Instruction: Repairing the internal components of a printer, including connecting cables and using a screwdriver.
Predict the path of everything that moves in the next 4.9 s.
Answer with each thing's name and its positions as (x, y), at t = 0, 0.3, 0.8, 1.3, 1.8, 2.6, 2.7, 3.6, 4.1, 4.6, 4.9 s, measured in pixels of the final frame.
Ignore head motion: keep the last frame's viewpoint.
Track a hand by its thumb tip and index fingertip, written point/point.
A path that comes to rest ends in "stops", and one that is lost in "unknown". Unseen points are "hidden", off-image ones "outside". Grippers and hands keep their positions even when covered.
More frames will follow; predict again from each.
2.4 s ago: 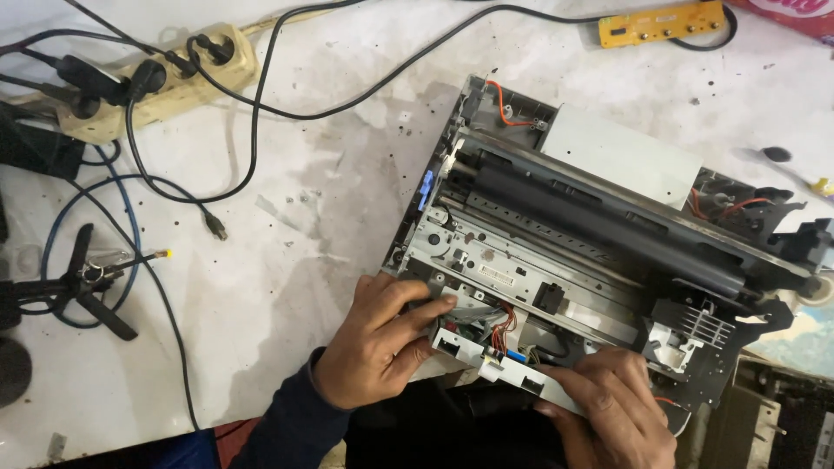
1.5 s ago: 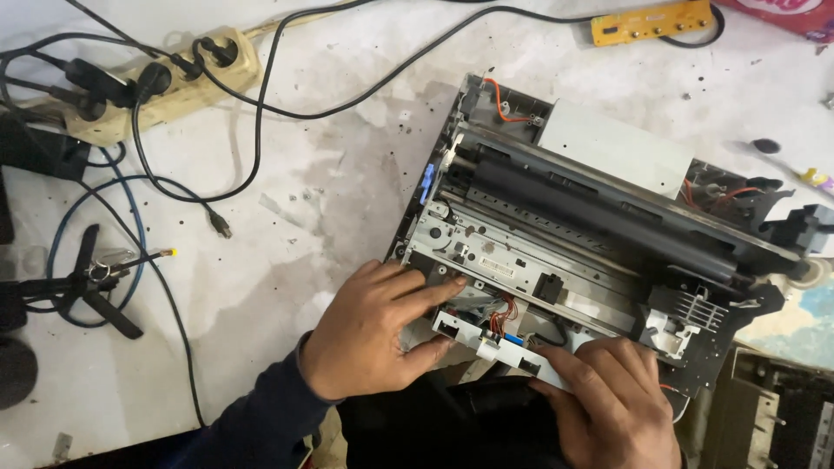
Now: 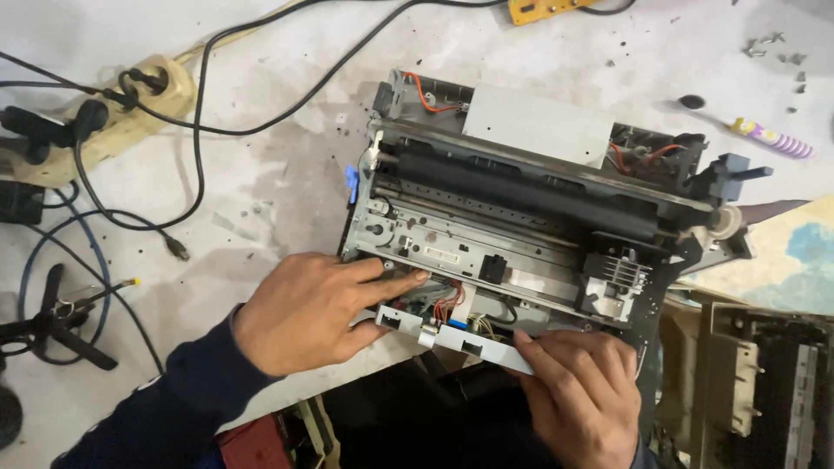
open printer chassis: (521, 221) (521, 221) (521, 221) (526, 227) (519, 213) (462, 226) (448, 218) (426, 207) (442, 193) (473, 198) (483, 200)
circuit board with metal port bracket: (459, 340) (462, 340) (465, 341) (462, 342) (471, 315) (460, 326) (468, 315) (474, 315) (455, 319) (459, 319) (467, 318)
left hand: (385, 329)/(423, 273) (385, 329)/(424, 273) (386, 323)/(412, 272) (387, 323)/(412, 267) (413, 314)/(410, 270) (381, 318)/(361, 312) (371, 312)/(356, 315) (353, 314)/(349, 315) (390, 302)/(308, 247) (395, 305)/(341, 253) (396, 306)/(335, 253)
right hand: (515, 361)/(517, 336) (520, 357)/(522, 333) (574, 372)/(628, 358) (684, 377)/(644, 294) (690, 334)/(666, 278) (455, 318)/(450, 312) (467, 312)/(459, 306) (474, 298)/(461, 306) (463, 304)/(453, 293) (461, 313)/(452, 298) (488, 317)/(470, 299)

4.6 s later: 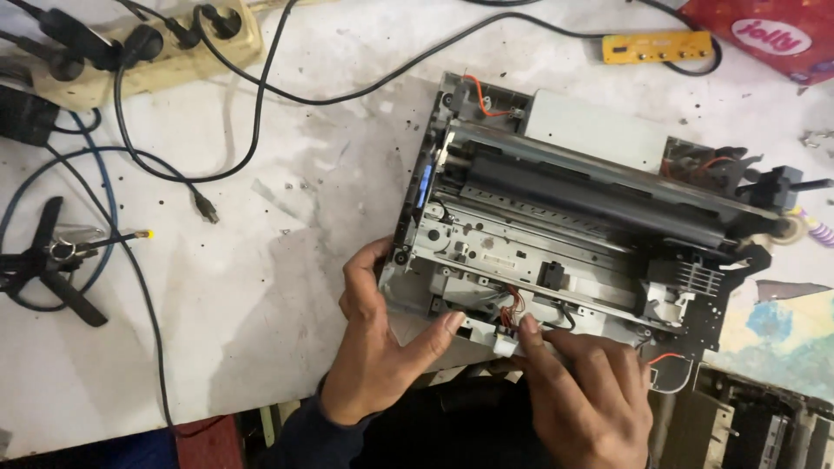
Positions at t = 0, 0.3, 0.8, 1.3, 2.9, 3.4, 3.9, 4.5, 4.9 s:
open printer chassis: (577, 228) (583, 231) (589, 222) (592, 227) (550, 193) stops
circuit board with metal port bracket: (524, 347) (531, 347) (544, 347) (550, 349) (527, 308) stops
yellow-handled screwdriver: hidden hidden hidden hidden hidden hidden (652, 291) (565, 267) (525, 265)
left hand: (455, 319)/(400, 253) (456, 321)/(397, 252) (480, 344)/(457, 296) (469, 339)/(460, 296) (457, 314)/(443, 281) (452, 315)/(443, 277) (449, 308)/(441, 274) (455, 311)/(440, 274) (446, 308)/(441, 279)
right hand: (522, 340)/(524, 324) (546, 349)/(538, 328) (651, 357)/(682, 295) (721, 339)/(728, 275) unknown

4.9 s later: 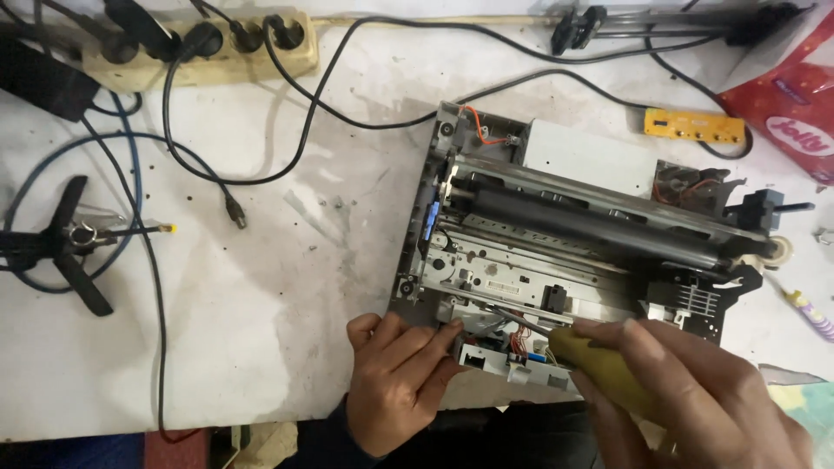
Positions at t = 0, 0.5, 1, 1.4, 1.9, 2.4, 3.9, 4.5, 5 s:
circuit board with metal port bracket: (547, 374) (546, 375) (550, 372) (531, 369) (545, 374) (546, 369) (534, 368) (555, 386) (553, 388)
yellow-handled screwdriver: (563, 343) (560, 346) (550, 338) (514, 345) (563, 337) outside hidden outside outside
left hand: (461, 355)/(460, 325) (462, 363)/(462, 315) (467, 362)/(462, 315) (468, 364)/(462, 314) (464, 369)/(454, 323) (468, 366)/(459, 330) (467, 366)/(462, 335) (492, 391)/(490, 356) (486, 374)/(499, 359)
right hand: (588, 359)/(637, 311) (585, 370)/(640, 321) (570, 363)/(597, 302) (538, 370)/(530, 328) (587, 363)/(597, 320) outside outside/(776, 465) outside/(791, 434) (732, 458)/(772, 422)

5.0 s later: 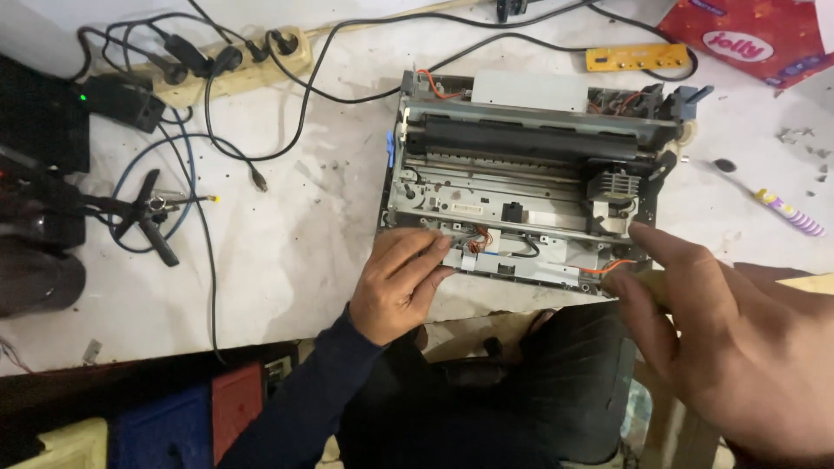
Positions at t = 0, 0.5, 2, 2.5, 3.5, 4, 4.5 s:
yellow-handled screwdriver: (623, 281) (626, 282) (629, 270) (619, 276) (619, 269) (633, 270) (666, 242)
left hand: (449, 267)/(448, 241) (452, 270)/(449, 247) (434, 252)/(424, 269) (435, 247)/(421, 265) (437, 249)/(429, 254) (436, 249)/(419, 245) (435, 248)/(424, 245)
right hand: (620, 270)/(644, 232) (639, 282)/(649, 245) (646, 278)/(648, 261) (650, 290)/(648, 242) (596, 293)/(621, 217) (642, 264)/(653, 228) unknown

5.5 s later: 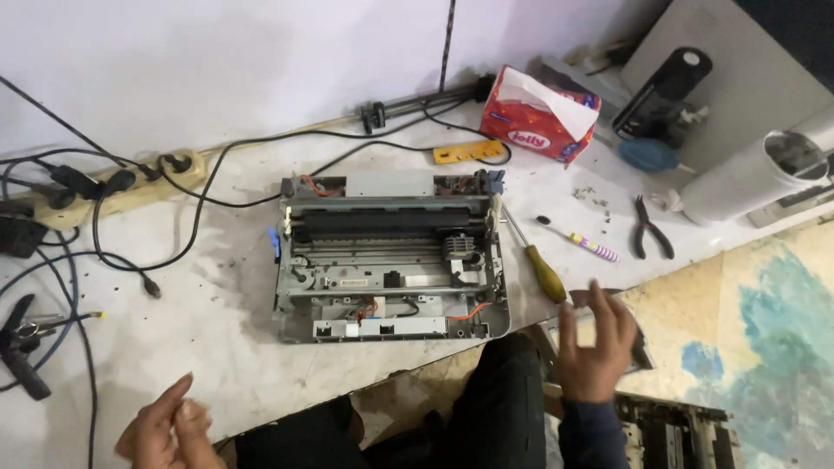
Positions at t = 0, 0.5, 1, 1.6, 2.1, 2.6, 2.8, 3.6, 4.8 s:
left hand: (187, 400)/(184, 379) (231, 396)/(156, 372) (260, 364)/(210, 337) (273, 365)/(240, 334) (358, 342)/(340, 314) (366, 341)/(357, 303) (359, 316)/(364, 301) (382, 335)/(376, 315) (392, 323)/(397, 270)
right hand: (567, 307)/(593, 284) (662, 309)/(635, 313) (641, 320)/(601, 324) (402, 360)/(407, 312) (391, 335)/(387, 315) (394, 337)/(413, 320) (425, 364)/(455, 309) (412, 353)/(441, 325) (446, 396)/(454, 364)

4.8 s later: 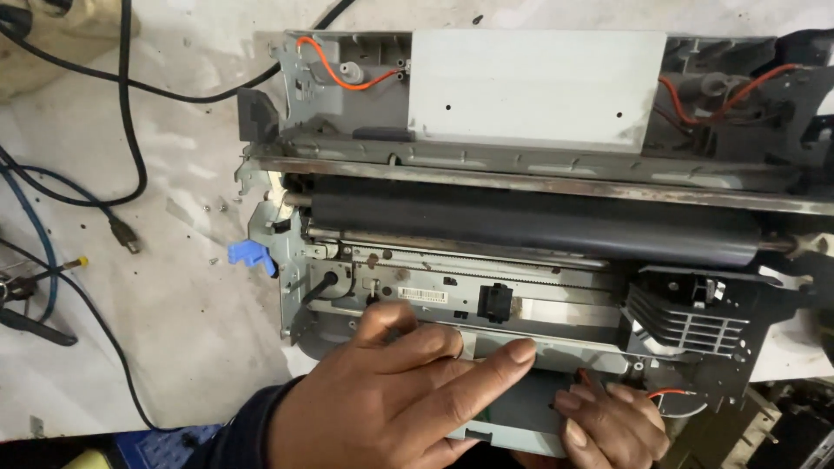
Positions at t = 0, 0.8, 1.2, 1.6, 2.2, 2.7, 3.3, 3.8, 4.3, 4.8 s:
circuit board with metal port bracket: (485, 427) (462, 404) stops
gray metal cover plate: hidden hidden outside outside outside outside outside outside (450, 454) (450, 435)
left hand: (486, 415)/(513, 342) (338, 382)/(345, 294) unknown

